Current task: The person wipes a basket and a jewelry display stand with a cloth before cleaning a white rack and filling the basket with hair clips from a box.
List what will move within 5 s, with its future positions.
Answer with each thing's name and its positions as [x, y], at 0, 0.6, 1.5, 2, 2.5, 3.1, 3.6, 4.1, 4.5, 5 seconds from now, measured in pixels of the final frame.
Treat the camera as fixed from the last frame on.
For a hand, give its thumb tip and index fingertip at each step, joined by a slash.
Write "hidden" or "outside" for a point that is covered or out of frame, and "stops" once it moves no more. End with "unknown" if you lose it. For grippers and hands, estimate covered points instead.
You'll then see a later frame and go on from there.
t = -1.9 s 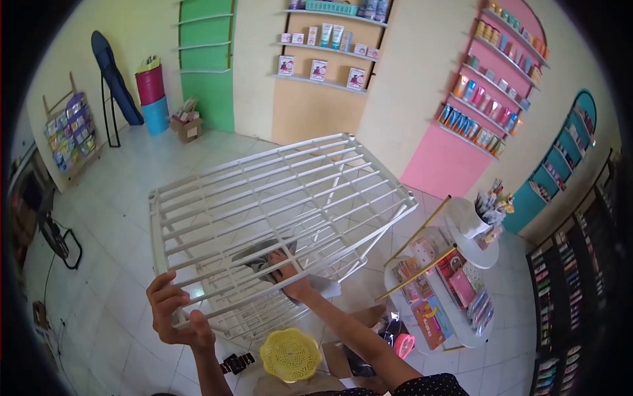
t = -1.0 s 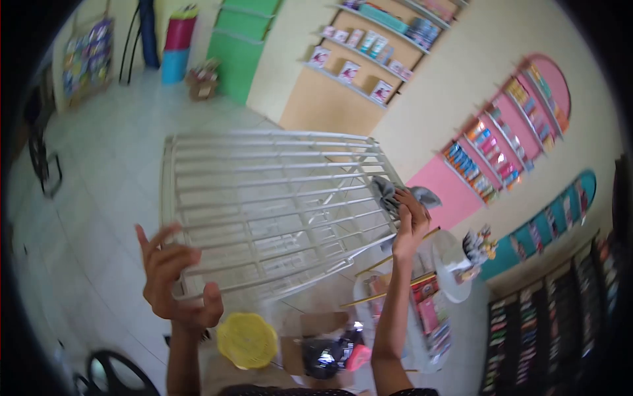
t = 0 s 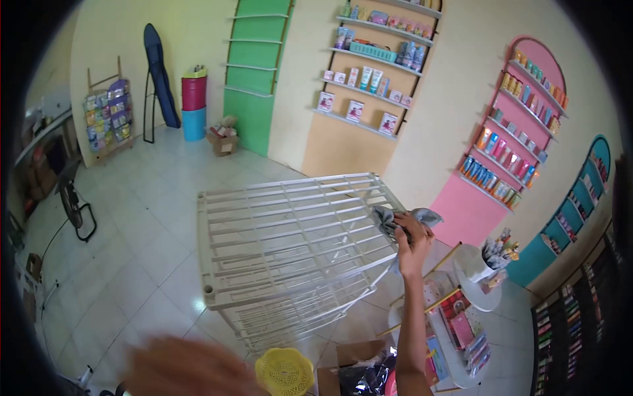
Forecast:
gray cleaning cloth: [395, 224] [400, 222] [255, 234] [292, 241] [265, 297] [335, 268] [315, 272] [315, 277] [305, 257] [287, 257]

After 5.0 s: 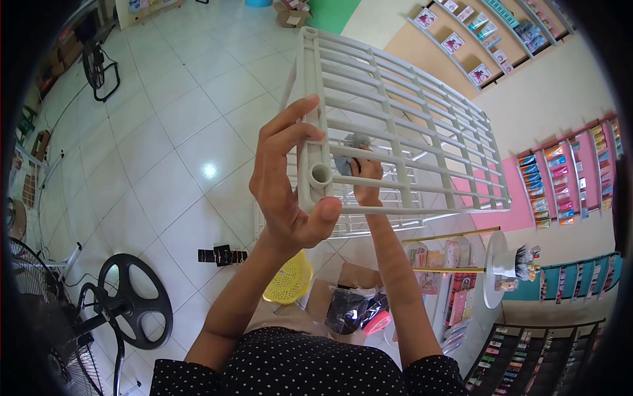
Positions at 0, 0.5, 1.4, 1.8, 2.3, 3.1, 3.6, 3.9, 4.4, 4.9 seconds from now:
gray cleaning cloth: [352, 154] [326, 184] [381, 255] [312, 354] [300, 356] [360, 273] [493, 386] [511, 287] [495, 243] [378, 337]
yellow plastic basket: [287, 277] [287, 277] [287, 277] [287, 277] [278, 273] [364, 286] [527, 290] [533, 155] [495, 145] [494, 152]
left hand: [343, 201]/[314, 129] [328, 207]/[309, 132] [274, 214]/[265, 128] [263, 289]/[255, 280] [258, 275]/[245, 266] [320, 309]/[325, 282] [512, 327]/[511, 251] [545, 132]/[516, 125] [489, 119]/[466, 121] [150, 223]/[144, 217]
right hand: [356, 161]/[356, 150] [300, 206]/[299, 199] [399, 281]/[389, 280] [322, 337]/[315, 339] [301, 344]/[297, 347] [336, 285]/[345, 274] outside [528, 267]/[561, 245] [516, 207]/[526, 199] [388, 314]/[391, 308]

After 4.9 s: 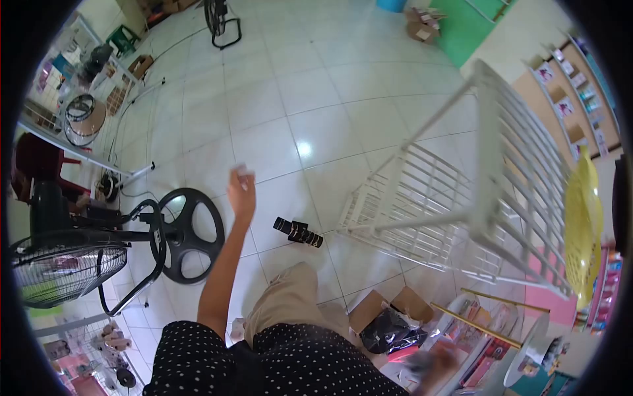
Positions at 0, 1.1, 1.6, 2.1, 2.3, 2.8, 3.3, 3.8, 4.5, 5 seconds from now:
gray cleaning cloth: [415, 368] [317, 255] [318, 252] [312, 254] [311, 267] outside [580, 263] [567, 252] outside [415, 333]
black bracelet display stand: [298, 233] [297, 233] [297, 233] [281, 229] [273, 227] [443, 357] [585, 124] [561, 120] [569, 129] [569, 129]
left hand: [251, 177]/[246, 169] [302, 242]/[291, 220] [300, 235]/[296, 220] [286, 231]/[283, 214] [278, 228]/[278, 207] [425, 289]/[486, 207] [551, 194]/[552, 127] [527, 178]/[530, 119] [418, 392]/[461, 349] [417, 349]/[421, 334]
right hand: [435, 351]/[440, 346] [316, 247]/[322, 234] [317, 247]/[319, 232] [309, 248]/[313, 228] [314, 261]/[318, 236] outside/[551, 329] unknown

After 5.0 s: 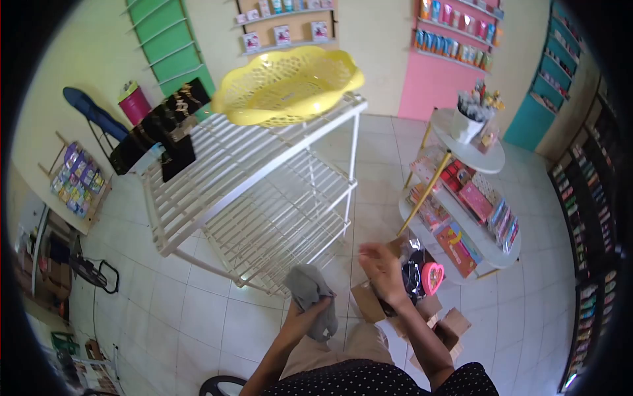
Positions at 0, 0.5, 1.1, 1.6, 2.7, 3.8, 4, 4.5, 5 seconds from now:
gray cleaning cloth: [312, 297] [359, 293] [352, 290] [296, 303] [294, 311] [321, 259] [336, 250] [352, 237] [382, 231]
small open cardboard box: [445, 337] [432, 345] [436, 349] [402, 313] [335, 298] stops
black claw hair clip: hidden hidden hidden hidden hidden [330, 232] [322, 235] [332, 245] [345, 240]
left hand: [329, 301]/[325, 290] [369, 295]/[362, 291] [362, 292]/[355, 289] [310, 305]/[305, 305] [303, 307]/[301, 314] [328, 264]/[324, 254] [325, 254]/[327, 248] [336, 257]/[333, 266] [347, 242]/[341, 223]
right hand: [364, 263]/[366, 252] [429, 363]/[417, 380] [433, 356]/[429, 356] [421, 319]/[419, 318] [343, 302]/[344, 295] [327, 262]/[330, 245] [350, 243]/[354, 240] [343, 240]/[348, 222] [381, 223]/[377, 208]

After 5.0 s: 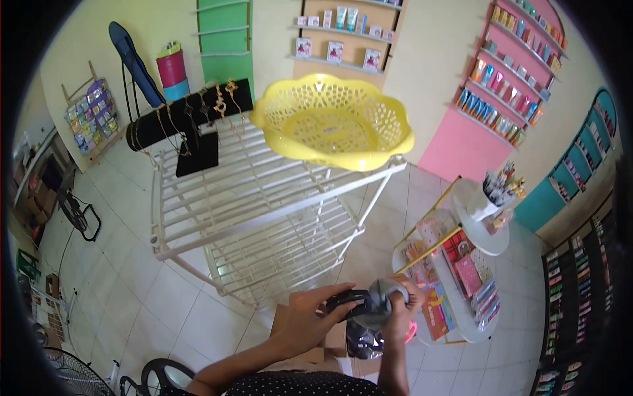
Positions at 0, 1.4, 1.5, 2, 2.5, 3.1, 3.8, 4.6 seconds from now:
gray cleaning cloth: [384, 301] [311, 310] [311, 313] [326, 355] [303, 353] [289, 334] [299, 334] [316, 300]
black claw hair clip: [348, 302] [340, 110] [342, 109] hidden hidden hidden hidden hidden
left hand: [350, 304]/[350, 284] [314, 342]/[320, 328] [313, 341]/[318, 326] [319, 362]/[324, 356] [301, 368]/[290, 361] [289, 339]/[282, 342] [296, 332]/[298, 324] [310, 292]/[320, 302]
right hand: [385, 293]/[386, 278] [349, 110]/[350, 106] [350, 103]/[351, 98] [320, 343]/[317, 328] [303, 333]/[311, 320] [306, 327]/[307, 317] [317, 315]/[316, 309] [309, 304]/[311, 283]

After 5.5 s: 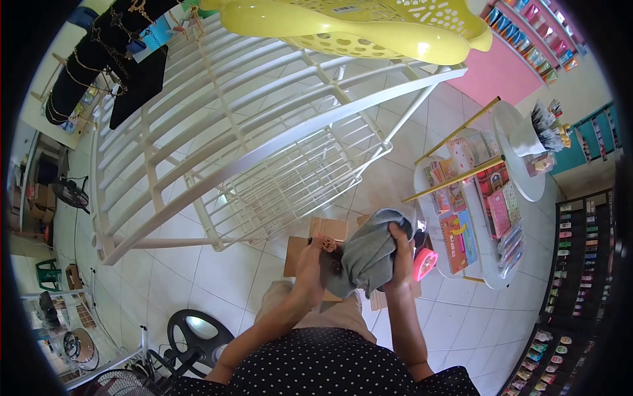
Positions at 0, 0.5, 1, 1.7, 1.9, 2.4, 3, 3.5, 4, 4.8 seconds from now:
gray cleaning cloth: [368, 253] [378, 282] [361, 282] [397, 280] [399, 292] [446, 286] [444, 14] [528, 56] [511, 169] hidden
small amber hair clip: [328, 245] [327, 244] [339, 252] [360, 265] [372, 248] [424, 245] outside [393, 2] stops
small dark brown hair clip: hidden [333, 261] hidden hidden hidden [376, 281] [348, 297] [307, 290] [295, 156] [288, 3]
left hand: [319, 232]/[336, 249] [307, 231]/[326, 248] [329, 274]/[340, 271] [347, 245]/[352, 261] [363, 236]/[365, 246] [419, 276]/[411, 221] [388, 304]/[388, 265] [340, 288]/[348, 271] unknown
right hand: [392, 226]/[385, 219] [399, 278]/[392, 259] [373, 281]/[395, 262] [386, 273]/[395, 251] [396, 306]/[410, 242] [439, 247]/[456, 210] [386, 0]/outside outside [478, 93]/[475, 61] unknown

